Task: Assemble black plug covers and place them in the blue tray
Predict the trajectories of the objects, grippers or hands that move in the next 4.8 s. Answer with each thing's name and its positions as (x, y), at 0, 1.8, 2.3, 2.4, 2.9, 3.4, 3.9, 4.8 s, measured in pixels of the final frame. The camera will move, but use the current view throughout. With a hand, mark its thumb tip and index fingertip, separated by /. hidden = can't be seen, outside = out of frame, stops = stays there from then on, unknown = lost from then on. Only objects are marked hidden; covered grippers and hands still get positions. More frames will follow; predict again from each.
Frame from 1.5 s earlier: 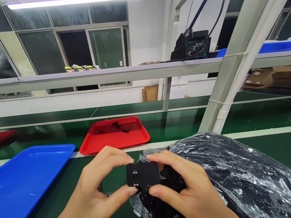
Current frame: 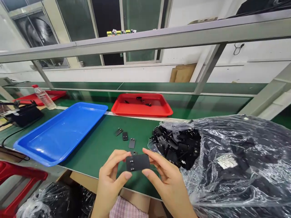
black plug cover with two metal prongs: (138, 162) (134, 152) (128, 158) (127, 160) hidden (119, 167) (121, 166) (118, 164)
left hand: (132, 169)/(131, 155) (130, 153)/(130, 162) unknown

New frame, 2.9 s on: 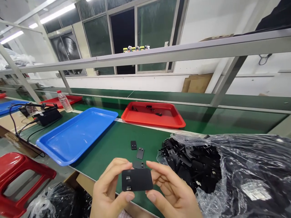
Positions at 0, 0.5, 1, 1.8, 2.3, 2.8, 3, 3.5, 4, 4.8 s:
black plug cover with two metal prongs: (137, 180) (137, 177) (139, 176) (134, 173) (66, 137) stops
black plug cover with two metal prongs: (139, 165) (139, 165) (139, 165) (139, 165) (139, 165) (139, 160) (147, 160) hidden hidden hidden
left hand: (134, 189)/(132, 167) (136, 188)/(131, 168) (135, 187)/(131, 168) (123, 176)/(121, 164) (91, 143)/(84, 137) (136, 165)/(137, 160) (137, 167)/(139, 160) (143, 192)/(141, 166) (137, 194)/(136, 172) (142, 199)/(137, 170)

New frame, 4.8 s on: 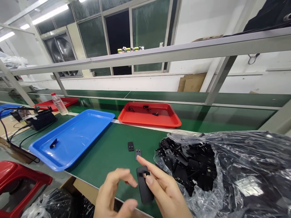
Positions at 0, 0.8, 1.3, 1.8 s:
left hand: (136, 202)/(131, 172) (129, 182)/(124, 168) (128, 182)/(126, 166) (126, 184)/(124, 169)
right hand: (144, 172)/(136, 159) (146, 169)/(139, 165) (149, 166)/(139, 162) (147, 166)/(138, 161)

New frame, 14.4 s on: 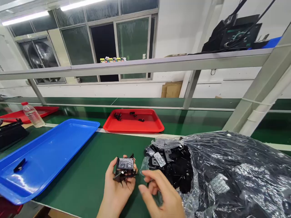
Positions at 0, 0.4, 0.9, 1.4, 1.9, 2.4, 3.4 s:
bunch of black plug covers: (125, 169) (121, 181) (122, 190) (116, 198) (109, 195) (107, 192) (91, 198)
black plug cover with two metal prongs: hidden (130, 176) (139, 170) (128, 177) (126, 172) (126, 173) (131, 168)
left hand: (121, 158)/(126, 157) (119, 170)/(121, 171) (121, 178)/(123, 174) (121, 177)/(124, 174) (118, 173)/(119, 177) (119, 171)/(116, 174) (95, 179)/(94, 180)
right hand: (138, 185)/(134, 177) (137, 174)/(135, 178) (141, 170)/(146, 170) (134, 173)/(139, 182) (138, 168)/(130, 161) (132, 181)/(130, 160) (135, 173)/(136, 160)

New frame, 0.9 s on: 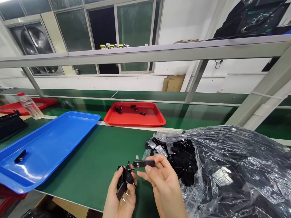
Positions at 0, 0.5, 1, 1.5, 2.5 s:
bunch of black plug covers: (125, 181) (120, 190) (114, 188) (111, 185) (94, 189)
black plug cover with two metal prongs: (144, 163) (133, 170) (131, 165) (131, 166) (136, 162)
left hand: (124, 170)/(126, 167) (126, 170)/(127, 166) (123, 166)/(123, 169) (123, 164)/(120, 167) (98, 171)/(97, 171)
right hand: (146, 163)/(151, 163) (139, 167)/(144, 175) (144, 162)/(135, 155) (137, 173)/(136, 154) (141, 167)/(141, 153)

